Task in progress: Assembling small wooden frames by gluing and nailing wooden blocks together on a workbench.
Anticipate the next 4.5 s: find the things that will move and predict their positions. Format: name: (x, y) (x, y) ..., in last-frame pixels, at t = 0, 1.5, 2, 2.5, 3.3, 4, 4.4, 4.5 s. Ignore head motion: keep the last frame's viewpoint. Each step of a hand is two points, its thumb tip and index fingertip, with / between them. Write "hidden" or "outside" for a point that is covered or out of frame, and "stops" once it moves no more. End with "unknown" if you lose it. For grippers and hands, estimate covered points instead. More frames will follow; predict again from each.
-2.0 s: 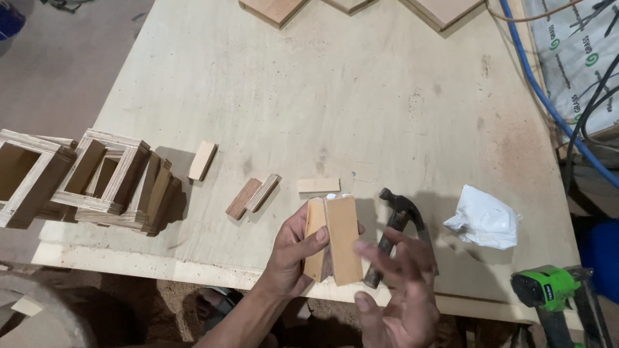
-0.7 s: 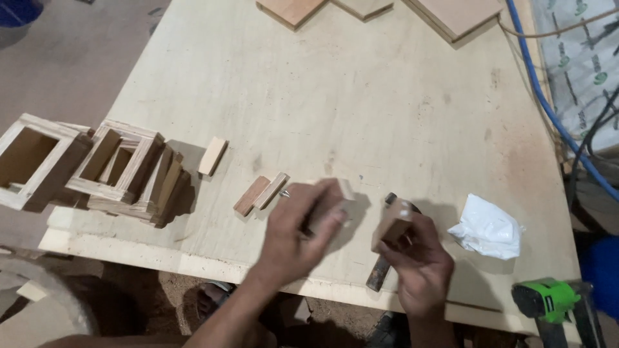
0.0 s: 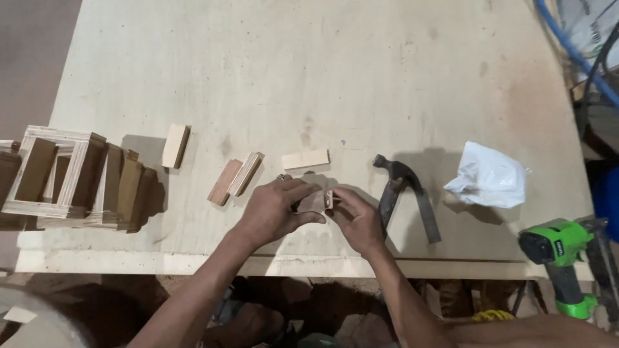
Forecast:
green pneumatic nail gun: (559, 251) (559, 251) (559, 251) (559, 251) (565, 244) (605, 175) (370, 186) (365, 183)
small plywood block: (311, 202) (318, 202) (318, 202) (316, 202) (325, 203) (327, 196) (332, 198) (334, 198)
small plywood block: (330, 201) (331, 204) (329, 202) (330, 202) (337, 199) (338, 192) (342, 196) (343, 196)
left hand: (319, 219)/(318, 190) (326, 213)/(329, 191) (325, 213)/(328, 192) (322, 214)/(328, 192) (331, 214)/(330, 193) (329, 211)/(325, 199) (335, 200)/(328, 205) (340, 198)/(323, 204)
right hand: (329, 210)/(329, 189) (333, 211)/(327, 191) (332, 211)/(328, 189) (335, 212)/(334, 187) (521, 262)/(599, 228) outside (402, 217)/(409, 216) (398, 217)/(397, 214)

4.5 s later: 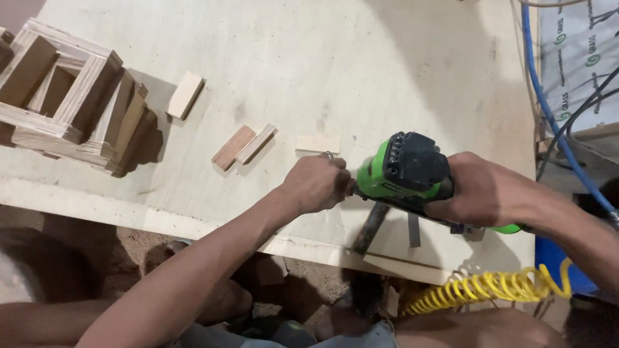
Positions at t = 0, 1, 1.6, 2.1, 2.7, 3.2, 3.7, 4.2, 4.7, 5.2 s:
green pneumatic nail gun: (408, 174) (406, 165) (411, 166) (532, 188) (559, 243) (502, 246) (513, 258) stops
white plastic glue bag: (478, 204) (478, 204) (478, 204) (478, 204) (478, 204) (478, 204) (475, 191) (472, 181) (409, 235) (419, 230)
small plywood block: (345, 187) (342, 187) (341, 186) (302, 183) (292, 175) (292, 196) stops
small plywood block: (351, 188) (349, 187) (349, 188) (335, 182) (337, 171) (326, 184) stops
small plywood block: (256, 144) (256, 144) (256, 144) (256, 144) (256, 144) (256, 144) (257, 132) (346, 197) (354, 249) (356, 253)
left hand: (355, 187)/(335, 190) (345, 190)/(346, 196) (340, 194)/(345, 192) (321, 186)/(327, 169) (318, 169)/(308, 158) (293, 165)/(291, 138) (258, 149)/(248, 138) (362, 203)/(353, 183) (374, 270)/(378, 235) (377, 276)/(380, 244)
right hand: (430, 211)/(426, 209) (425, 199)/(416, 194) (425, 198)/(412, 193) (515, 217)/(512, 185) (533, 252)/(557, 249) (491, 261)/(520, 237) (437, 225)/(434, 182) (478, 172)/(466, 162) (403, 252)/(405, 232) (418, 245)/(424, 233)

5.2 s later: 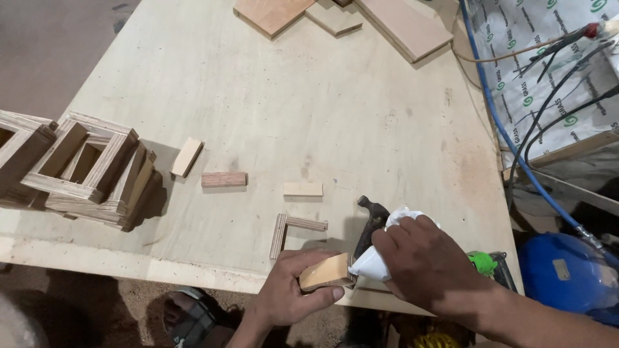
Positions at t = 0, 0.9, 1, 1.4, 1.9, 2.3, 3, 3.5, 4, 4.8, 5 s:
white plastic glue bag: (382, 251) (428, 190) (437, 191) (435, 196) stops
small plywood block: (279, 237) hidden hidden hidden (278, 226) (268, 245) (238, 303) (237, 297) (239, 307) (232, 291) (232, 290)
small plywood block: (307, 223) (307, 223) (307, 223) (307, 223) (306, 224) (282, 236) (213, 270) (220, 268) (217, 272) (221, 260) (222, 260)
small plywood block: (326, 273) (286, 239) (284, 239) (309, 234) (359, 214) (357, 205) (319, 235) (318, 236) (318, 239) (319, 226) (314, 224)
left hand: (343, 290)/(346, 264) (276, 229)/(301, 220) (274, 229)/(295, 214) (301, 228)/(300, 219) (270, 265)/(294, 245) (280, 206)/(288, 202) (238, 273)/(235, 249) (243, 271)/(241, 243) (228, 262)/(232, 243) (235, 263)/(228, 255) (236, 263)/(230, 255)
right hand: (386, 266)/(387, 254) (407, 180)/(437, 180) (415, 186)/(443, 186) (328, 231)/(320, 215) (383, 200)/(342, 207) (373, 191)/(335, 198) (318, 237)/(316, 210) (330, 235)/(318, 204) (339, 230)/(307, 203) (317, 239)/(329, 222) (316, 238)/(327, 230)

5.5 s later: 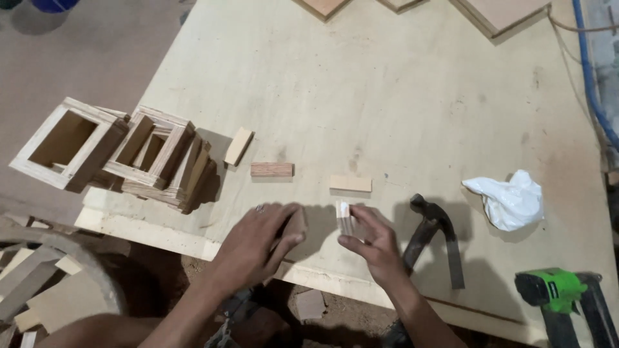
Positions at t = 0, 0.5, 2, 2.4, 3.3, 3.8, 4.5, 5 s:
small plywood block: (295, 225) (339, 230) stops
small plywood block: (344, 219) (346, 231) (344, 235) (346, 234) stops
left hand: (300, 237)/(298, 209) (346, 246)/(345, 222) (339, 243)/(345, 223) (337, 245)/(345, 223) (348, 245)/(347, 221) (345, 246)/(349, 222) (343, 246)/(346, 223) (339, 246)/(348, 225)
right hand: (339, 238)/(347, 206) (339, 243)/(341, 219) (343, 244)/(341, 220) (344, 246)/(344, 220) (344, 267)/(357, 226) (351, 257)/(359, 227) (351, 252)/(361, 229) (350, 244)/(347, 227)

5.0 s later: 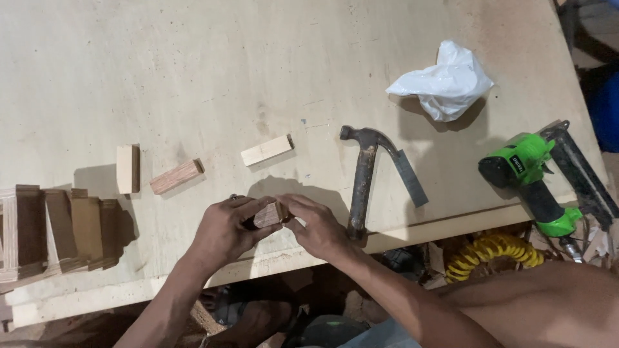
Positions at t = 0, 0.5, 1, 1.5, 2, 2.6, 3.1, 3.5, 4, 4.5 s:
green pneumatic nail gun: (528, 170) (528, 170) (528, 170) (528, 170) (528, 170) (528, 170) (527, 170) (450, 183) (288, 211) (265, 209)
left hand: (274, 227)/(274, 201) (272, 230)/(273, 202) (273, 229)/(273, 205) (281, 224)/(272, 201) (281, 225)/(273, 201) (279, 227)/(270, 205) (275, 218)/(272, 222) (279, 224)/(272, 218) (277, 217)/(276, 220) (271, 214)/(273, 216)
right hand: (286, 219)/(274, 203) (286, 216)/(278, 205) (287, 227)/(281, 192) (293, 239)/(285, 202) (295, 232)/(289, 199) (491, 157)/(502, 136) (523, 207)/(563, 153) unknown

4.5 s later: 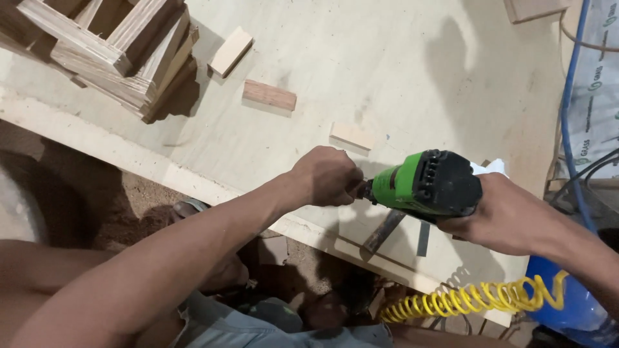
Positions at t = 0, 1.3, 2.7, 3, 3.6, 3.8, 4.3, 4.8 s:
green pneumatic nail gun: (426, 186) (426, 180) (568, 278) (568, 278) (568, 278) (568, 278) (568, 278) hidden
white plastic glue bag: (489, 168) (489, 168) (489, 168) (478, 177) (505, 187) (525, 184) (499, 211) (536, 207)
small plywood block: hidden hidden hidden hidden (373, 189) (371, 189) (384, 211) (380, 225)
small plywood block: hidden hidden (357, 167) (315, 150) (386, 158) (383, 148) (431, 167) (442, 178)
small plywood block: hidden hidden (342, 203) (308, 193) (400, 200) (392, 206) (418, 254) (419, 267)
left hand: (351, 188)/(345, 190) (350, 190)/(344, 193) (345, 220)/(359, 151) (295, 190)/(316, 141) (417, 199)/(378, 143) (395, 220)/(372, 140) (411, 263)/(422, 151) (421, 287)/(432, 157)
right hand: (443, 225)/(452, 226) (438, 214)/(431, 198) (482, 229)/(516, 196) (448, 183)/(465, 151) (517, 180)/(516, 176) (544, 162)/(542, 156) (501, 181)/(498, 179) (484, 202)/(502, 180)

